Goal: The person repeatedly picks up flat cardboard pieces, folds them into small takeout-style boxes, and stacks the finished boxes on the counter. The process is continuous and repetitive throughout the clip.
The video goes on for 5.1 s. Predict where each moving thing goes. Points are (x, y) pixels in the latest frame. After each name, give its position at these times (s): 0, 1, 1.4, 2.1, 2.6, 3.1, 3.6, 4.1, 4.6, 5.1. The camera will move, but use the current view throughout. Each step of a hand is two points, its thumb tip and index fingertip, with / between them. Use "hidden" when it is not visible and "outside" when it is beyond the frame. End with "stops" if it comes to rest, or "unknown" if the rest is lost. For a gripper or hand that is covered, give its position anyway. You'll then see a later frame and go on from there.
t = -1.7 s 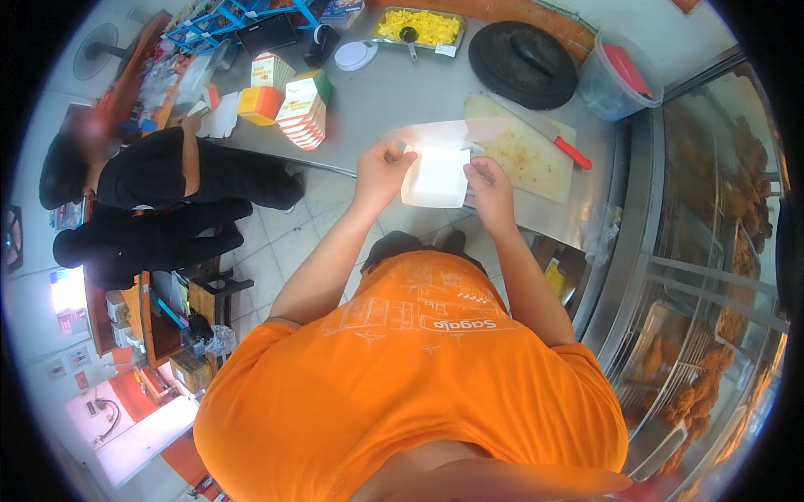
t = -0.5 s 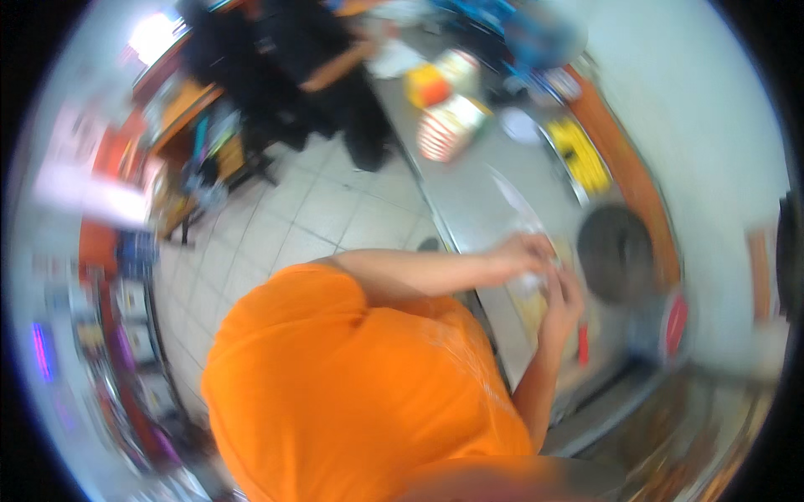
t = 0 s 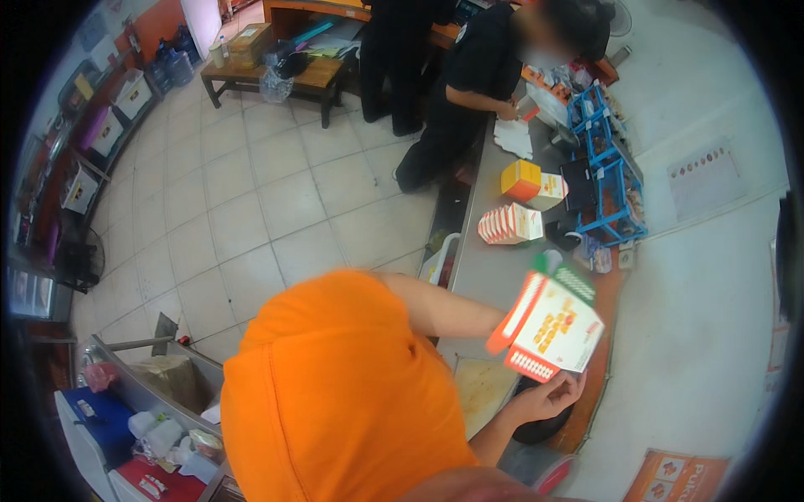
printed cardboard takeout box: (548, 321) (470, 372) (413, 310) (290, 227) (291, 235) (281, 213) (291, 196) (283, 170) (284, 188) (328, 222)
left hand: (548, 358)/(555, 354) (498, 363)/(504, 356) (453, 300)/(456, 299) (296, 184)/(306, 189) (283, 212)/(294, 204) (282, 182)/(298, 180) (284, 156)/(294, 151) (271, 126)/(280, 122) (294, 151)/(306, 148) (306, 199)/(323, 194)
right hand: (561, 374)/(572, 369) (462, 399)/(468, 401) (456, 322)/(464, 311) (328, 209)/(342, 213) (307, 228)/(318, 223) (306, 203)/(316, 201) (326, 182)/(344, 176) (320, 156)/(333, 149) (314, 177)/(328, 176) (308, 215)/(346, 212)

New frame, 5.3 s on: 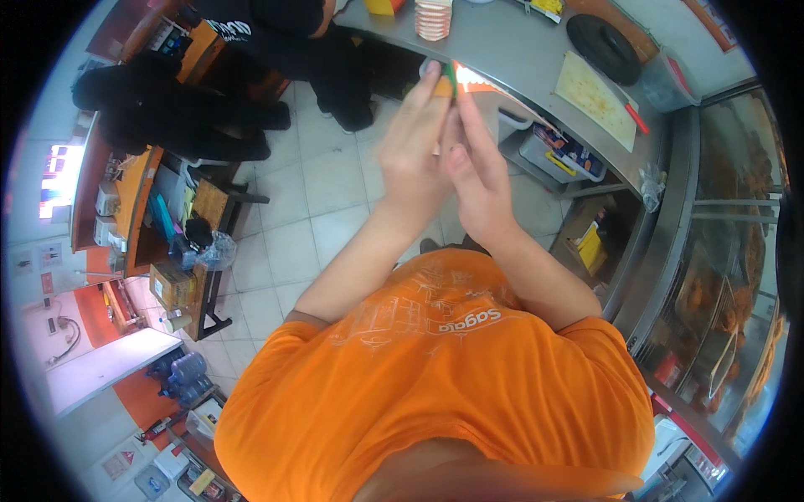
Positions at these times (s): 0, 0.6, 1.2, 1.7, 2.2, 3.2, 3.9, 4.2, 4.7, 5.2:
printed cardboard takeout box: (470, 98) (542, 93) (619, 103) (629, 111) (619, 89) (644, 82) (631, 88) (582, 46) outside (435, 14)
left hand: (454, 117)/(450, 86) (528, 61)/(524, 52) (615, 59)/(618, 39) (634, 74)/(629, 58) (629, 71)/(615, 48) (656, 77)/(654, 42) (631, 58)/(620, 31) (575, 31)/(552, 22) outside (418, 21)/(431, 12)
right hand: (454, 144)/(456, 92) (597, 75)/(595, 66) (644, 84)/(639, 82) (655, 90)/(651, 88) (649, 91)/(645, 86) (666, 85)/(665, 79) (644, 87)/(639, 83) (602, 48)/(596, 36) outside (454, 22)/(439, 1)

